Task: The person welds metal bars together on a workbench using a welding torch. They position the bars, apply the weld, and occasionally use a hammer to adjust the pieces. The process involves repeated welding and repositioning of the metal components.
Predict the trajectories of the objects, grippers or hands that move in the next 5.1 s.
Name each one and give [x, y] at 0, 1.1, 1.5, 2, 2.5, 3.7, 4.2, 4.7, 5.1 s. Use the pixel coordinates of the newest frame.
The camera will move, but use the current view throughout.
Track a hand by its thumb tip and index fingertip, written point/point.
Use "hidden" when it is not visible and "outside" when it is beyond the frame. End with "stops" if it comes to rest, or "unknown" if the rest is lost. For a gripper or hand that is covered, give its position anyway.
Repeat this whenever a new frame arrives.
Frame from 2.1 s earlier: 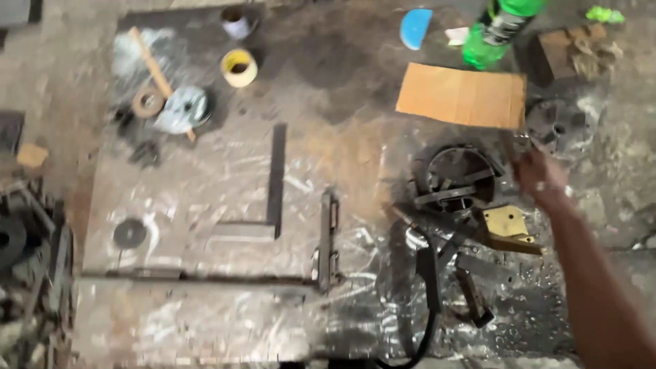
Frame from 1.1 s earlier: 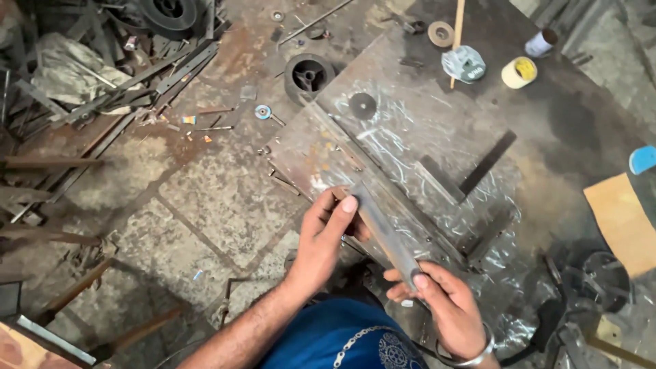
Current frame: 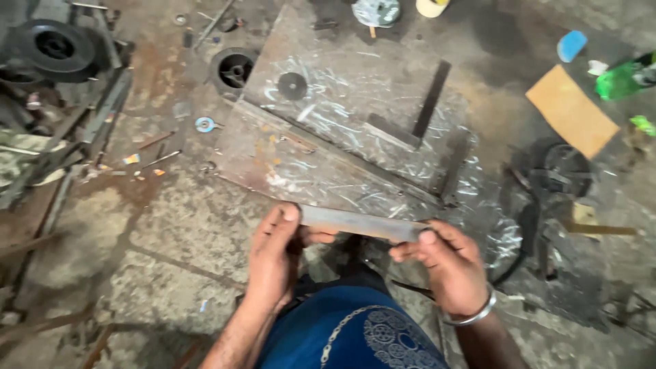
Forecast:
short rusty flat metal bar: [360, 224] [429, 196] [442, 155] [448, 142] [453, 142] [469, 148] [465, 143] [435, 107] [408, 109]
left hand: [292, 211]/[306, 219] [442, 198]/[432, 193] [448, 147]/[436, 148] [458, 137]/[446, 138] [451, 145]/[447, 140] [469, 158]/[463, 148] [464, 149]/[458, 149] [433, 115]/[431, 115] [407, 116]/[407, 118]
right hand: [428, 237]/[414, 229] [428, 201]/[430, 194] [447, 181]/[450, 172] [454, 249]/[453, 246] [488, 250]/[486, 248] [474, 235]/[470, 234] [471, 250]/[467, 247] [455, 149]/[468, 133] [449, 137]/[453, 123]

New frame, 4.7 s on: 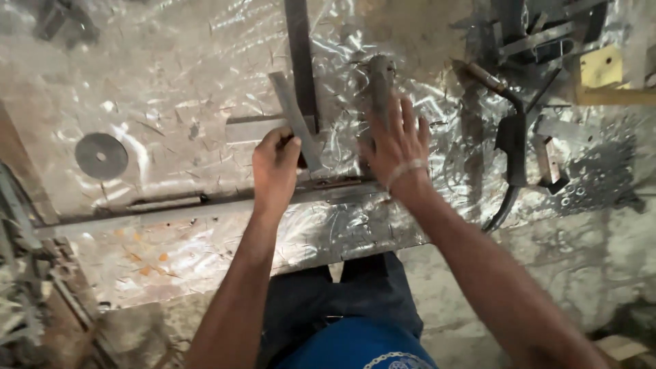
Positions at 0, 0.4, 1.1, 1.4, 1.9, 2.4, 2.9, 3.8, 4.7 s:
short rusty flat metal bar: [295, 121] [251, 160] [360, 104] [384, 97] [333, 92] [260, 135] [269, 123] [379, 92] [379, 91]
left hand: [297, 139]/[299, 132] [259, 178]/[265, 172] [360, 119]/[357, 114] [383, 116]/[378, 110] [337, 116]/[334, 111] [264, 155]/[265, 149] [269, 142]/[271, 136] [376, 114]/[370, 104] [379, 103]/[369, 92]
right hand: [362, 144]/[371, 107] [353, 117]/[353, 84] [379, 197]/[384, 174] [395, 232]/[401, 213] [398, 215]/[403, 199] [314, 101]/[347, 71] [321, 99]/[359, 69] [390, 218]/[403, 204] [400, 221]/[409, 209]

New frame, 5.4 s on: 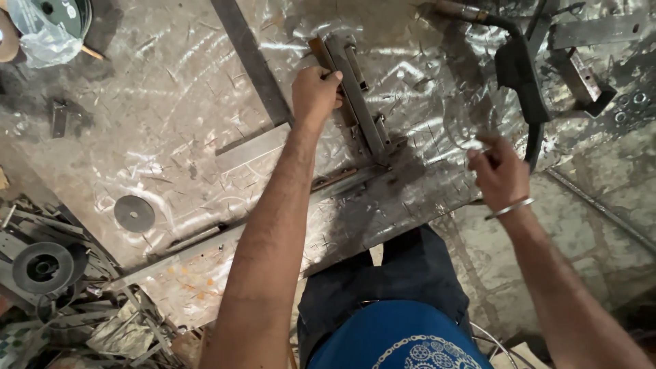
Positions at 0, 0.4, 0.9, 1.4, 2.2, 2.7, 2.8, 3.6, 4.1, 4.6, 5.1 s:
black welding torch: [518, 70] [520, 76] [521, 71] [519, 74] [521, 70] [517, 65] [516, 64] [515, 144] [375, 206] [355, 192] [354, 188]
left hand: [340, 71]/[338, 80] [336, 85]/[325, 76] [332, 102]/[312, 46] [339, 109]/[312, 48] [334, 98]/[302, 28] [333, 103]/[308, 35] [332, 103]/[309, 36] [332, 102]/[297, 40] [329, 101]/[295, 28] [327, 88]/[298, 17] [313, 69]/[302, 15]
right hand: [471, 152]/[479, 138] [529, 116]/[543, 106] [537, 114]/[554, 98] [514, 103]/[541, 86] [515, 101]/[542, 87] [509, 95]/[536, 86] [508, 96]/[535, 88] [523, 156]/[477, 147] [372, 233]/[383, 214] [338, 216]/[362, 203] [335, 209]/[356, 204]

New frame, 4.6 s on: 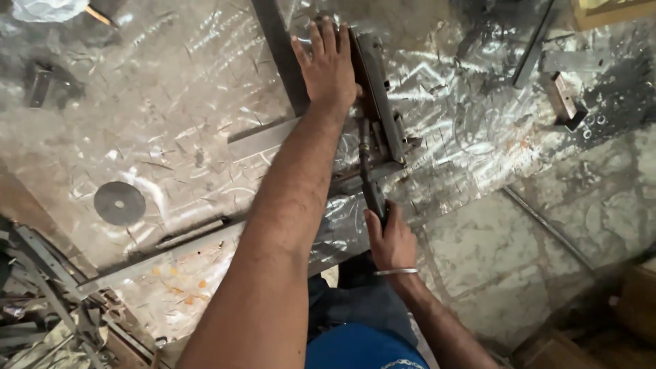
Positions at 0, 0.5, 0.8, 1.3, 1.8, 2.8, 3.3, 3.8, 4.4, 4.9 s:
black welding torch: [373, 195] [371, 190] [371, 187] [373, 184] [369, 187] [365, 195] [378, 183] [363, 112] [367, 98] [365, 96]
left hand: [356, 92]/[342, 23] [345, 74]/[342, 23] [344, 61]/[342, 20] [351, 57]/[346, 16] [348, 60]/[345, 13] [359, 78]/[345, 11] [363, 80]/[327, 21] [294, 163]/[271, 135] [293, 182]/[273, 154] [278, 210]/[254, 186]
right hand: [368, 213]/[388, 202] [367, 206]/[382, 203] [368, 204]/[380, 202] [368, 198]/[381, 202] [364, 200]/[383, 196] [360, 210]/[379, 199] [375, 196]/[390, 186] [357, 125]/[379, 127] [364, 112]/[383, 120] [365, 111]/[383, 118]

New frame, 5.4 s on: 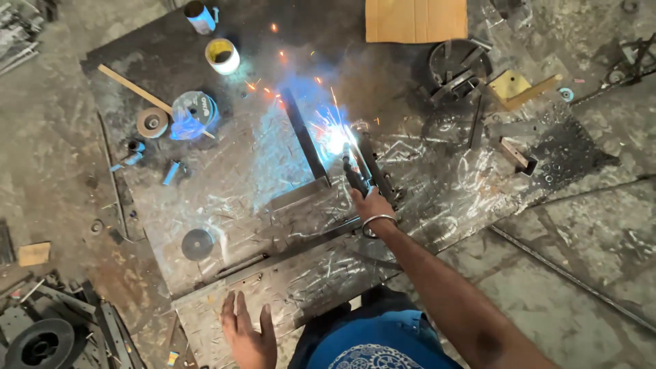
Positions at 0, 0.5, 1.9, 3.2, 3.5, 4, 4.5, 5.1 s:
black welding torch: [356, 181] [359, 175] [488, 263] [501, 193] [456, 145] [459, 167] [422, 242] [378, 282]
left hand: [267, 307]/[241, 293] [282, 328]/[254, 320] [343, 188]/[341, 191] [331, 194]/[328, 197] [296, 301]/[290, 296] [336, 329]/[327, 321] [379, 296]/[371, 288] [380, 292]/[369, 285]
right hand: [352, 190]/[372, 194] [356, 185]/[375, 187] [491, 280]/[489, 283] [506, 211]/[508, 220] [453, 165]/[465, 161] [461, 182]/[467, 176] [430, 246]/[435, 258] [385, 295]/[406, 301]

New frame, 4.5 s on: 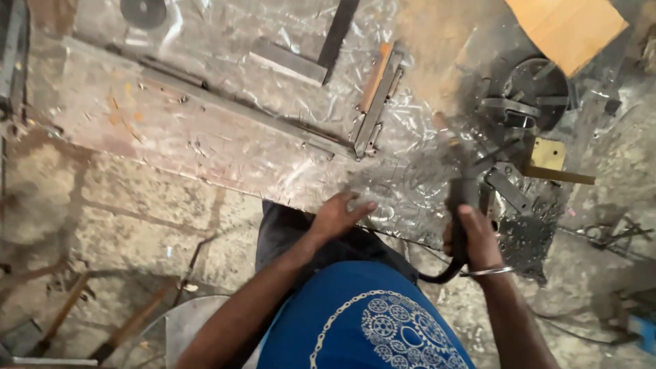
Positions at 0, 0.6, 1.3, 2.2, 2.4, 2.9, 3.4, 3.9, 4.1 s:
black welding torch: [462, 198] [398, 195] [389, 192] [387, 190] [387, 191] [404, 192] [440, 198] [437, 193] [435, 191]
left hand: [370, 207]/[354, 196] [389, 203]/[359, 193] [383, 201]/[361, 195] [381, 198]/[363, 196] [381, 199]/[361, 196] [372, 194]/[354, 185] [354, 118]/[344, 112] [347, 119]/[343, 112] [367, 125]/[341, 107]
right hand: [472, 206]/[452, 217] [401, 208]/[405, 227] [393, 202]/[397, 218] [391, 200]/[397, 216] [391, 200]/[397, 217] [405, 204]/[409, 217] [443, 206]/[439, 222] [440, 202]/[438, 218] [440, 200]/[436, 216]

